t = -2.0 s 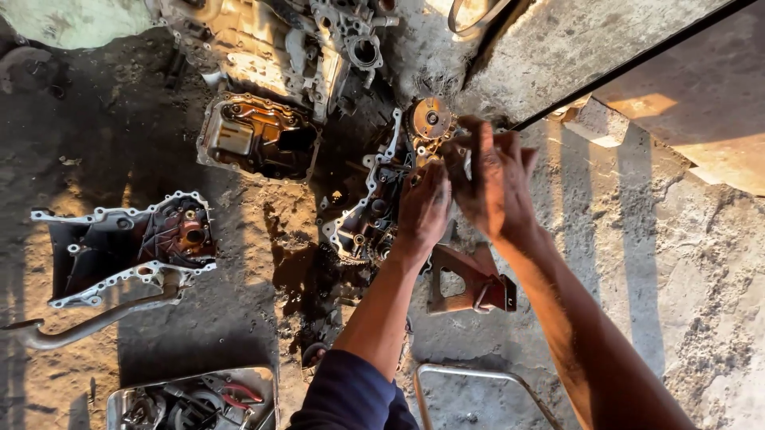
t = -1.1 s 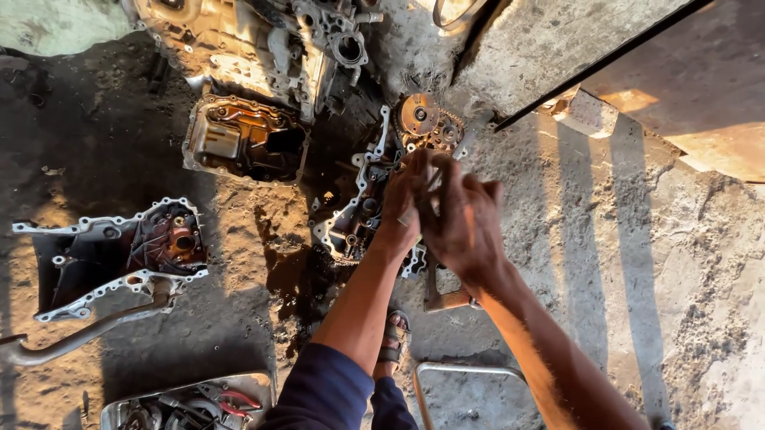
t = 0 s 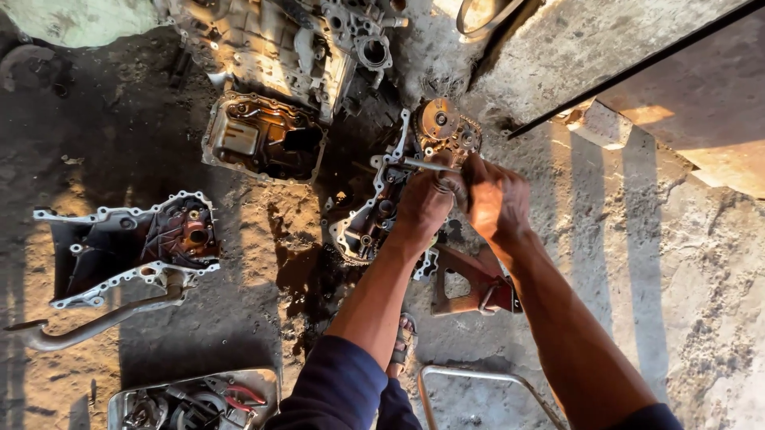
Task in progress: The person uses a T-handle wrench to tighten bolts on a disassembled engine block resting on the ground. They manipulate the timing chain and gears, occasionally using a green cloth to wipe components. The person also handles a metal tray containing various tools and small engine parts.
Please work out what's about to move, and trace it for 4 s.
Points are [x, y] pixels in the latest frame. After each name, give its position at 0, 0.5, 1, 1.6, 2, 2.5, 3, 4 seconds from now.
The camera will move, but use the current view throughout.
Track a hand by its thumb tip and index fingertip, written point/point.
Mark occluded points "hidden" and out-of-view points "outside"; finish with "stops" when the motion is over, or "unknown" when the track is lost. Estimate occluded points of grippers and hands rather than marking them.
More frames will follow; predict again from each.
metal T-handle wrench: [447, 170] [449, 164] [447, 160] [457, 162] [457, 163] [446, 192] [436, 188] [410, 198]
left hand: [450, 180]/[453, 166] [451, 181]/[451, 167] [450, 184]/[450, 172] [451, 188]/[463, 168] [443, 194]/[462, 169] [440, 192]/[442, 175] [446, 186]/[446, 170] [438, 196]/[437, 179]
right hand: [457, 186]/[474, 184] [443, 175]/[471, 188] [444, 164]/[464, 187] [459, 191]/[473, 194] [456, 187]/[472, 196] [461, 200]/[468, 179] [413, 204]/[423, 173] [390, 205]/[406, 169]

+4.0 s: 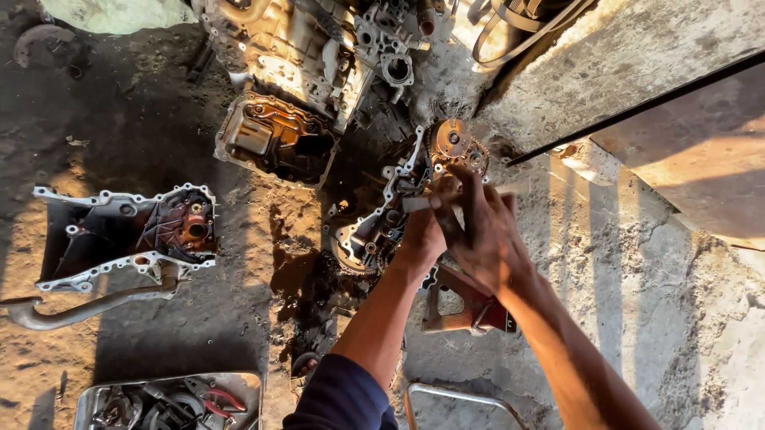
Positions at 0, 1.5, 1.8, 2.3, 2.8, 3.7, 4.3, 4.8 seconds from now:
metal T-handle wrench: [438, 201] [470, 193] [455, 208] [463, 193] [456, 164] [461, 173] [419, 177] [458, 177]
left hand: [458, 204]/[460, 187] [465, 197]/[462, 188] [463, 205]/[460, 182] [475, 189]/[464, 189] [460, 162]/[467, 168] [462, 177]/[462, 180] [468, 149]/[470, 158] [464, 174]/[457, 190]
right hand: [429, 201]/[444, 170] [480, 236]/[473, 225] [436, 194]/[435, 193] [472, 201]/[479, 180] [465, 193]/[474, 170] [465, 144]/[453, 157] [404, 208]/[427, 193] [443, 160]/[433, 158]

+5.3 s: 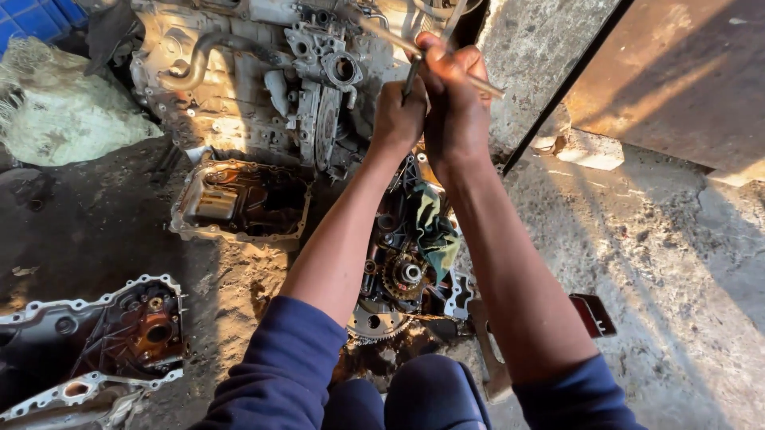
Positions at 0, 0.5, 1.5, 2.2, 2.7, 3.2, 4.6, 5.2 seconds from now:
metal T-handle wrench: [414, 74] [406, 132] [411, 141] [410, 136] [411, 123] [422, 131] [412, 123] [407, 121]
left hand: [419, 77]/[420, 111] [423, 157]/[410, 154] [403, 198]/[387, 175] stops
right hand: [431, 58]/[446, 79] [389, 90]/[405, 84] [389, 95]/[419, 70] [423, 67]/[413, 73] [492, 43]/[455, 72] [439, 66]/[448, 68] [427, 76]/[422, 52] [408, 54]/[413, 54]

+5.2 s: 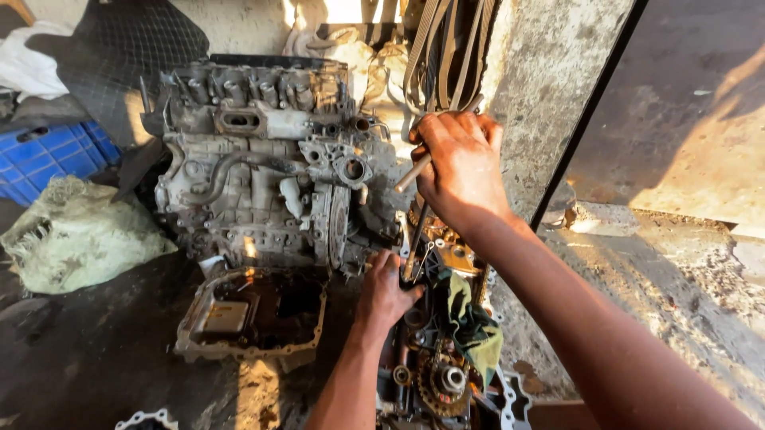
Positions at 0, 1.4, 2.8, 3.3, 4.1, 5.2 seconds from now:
right hand: [417, 151]/[421, 150] [378, 147]/[419, 149] [377, 158]/[426, 159] [372, 155]/[421, 155] [435, 120]/[429, 138] [429, 166]/[421, 149]

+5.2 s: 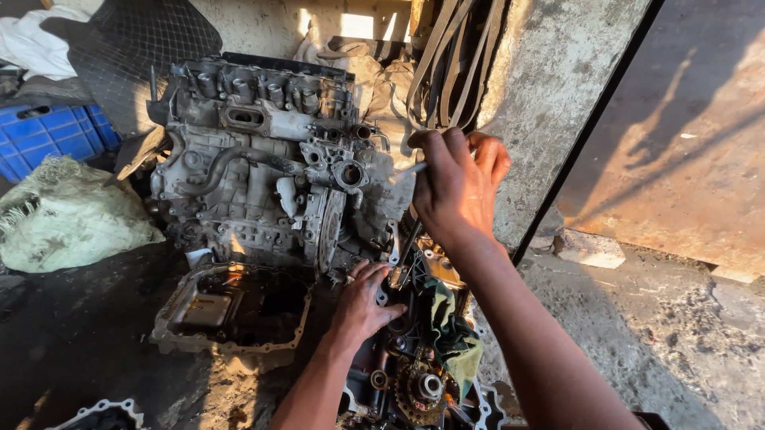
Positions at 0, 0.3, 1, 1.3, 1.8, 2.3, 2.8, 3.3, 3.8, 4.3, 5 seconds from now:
metal T-handle wrench: [415, 229] [437, 219] [426, 219] [435, 214] [433, 223] [440, 211] [439, 216] [438, 201] [443, 204] [440, 211] [435, 208]
left hand: [402, 312]/[390, 276] [403, 308]/[392, 276] [404, 310]/[390, 276] [405, 308]/[392, 275] [402, 307]/[389, 274] [403, 291]/[390, 269] [396, 287]/[391, 273] [395, 286]/[390, 274] [396, 287]/[389, 266] [398, 285]/[391, 272] [396, 292]/[389, 266]
right hand: [429, 170]/[422, 153] [428, 167]/[447, 171] [451, 152]/[437, 138] [442, 164]/[460, 175] [457, 149]/[437, 151] [501, 117]/[469, 142] [489, 134]/[478, 147] [497, 128]/[504, 154] [486, 142]/[493, 153] [464, 140]/[462, 143] [474, 125]/[476, 131]

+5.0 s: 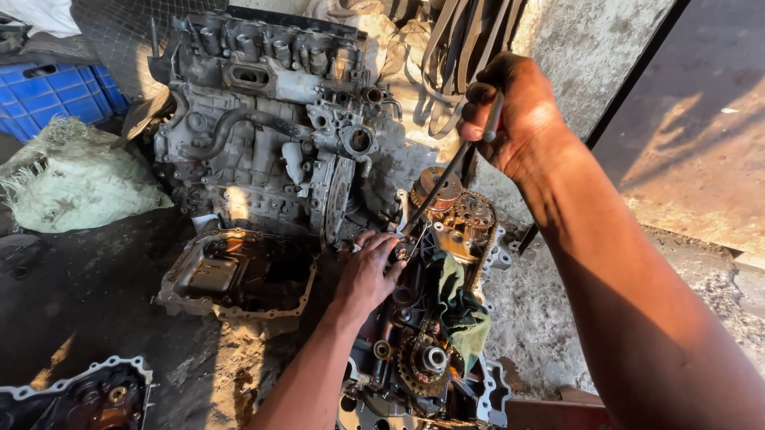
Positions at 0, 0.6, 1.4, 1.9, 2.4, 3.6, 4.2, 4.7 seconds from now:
metal T-handle wrench: [447, 173] [440, 182] [438, 187] [431, 196] [429, 194] [425, 190] [451, 176] [445, 184]
right hand: [497, 78]/[499, 83] [470, 102]/[480, 103] [474, 112]/[479, 138] [453, 108]/[442, 141] [464, 135]/[449, 117] [432, 127]/[435, 104] [516, 107]/[498, 117] [452, 125]/[462, 143]

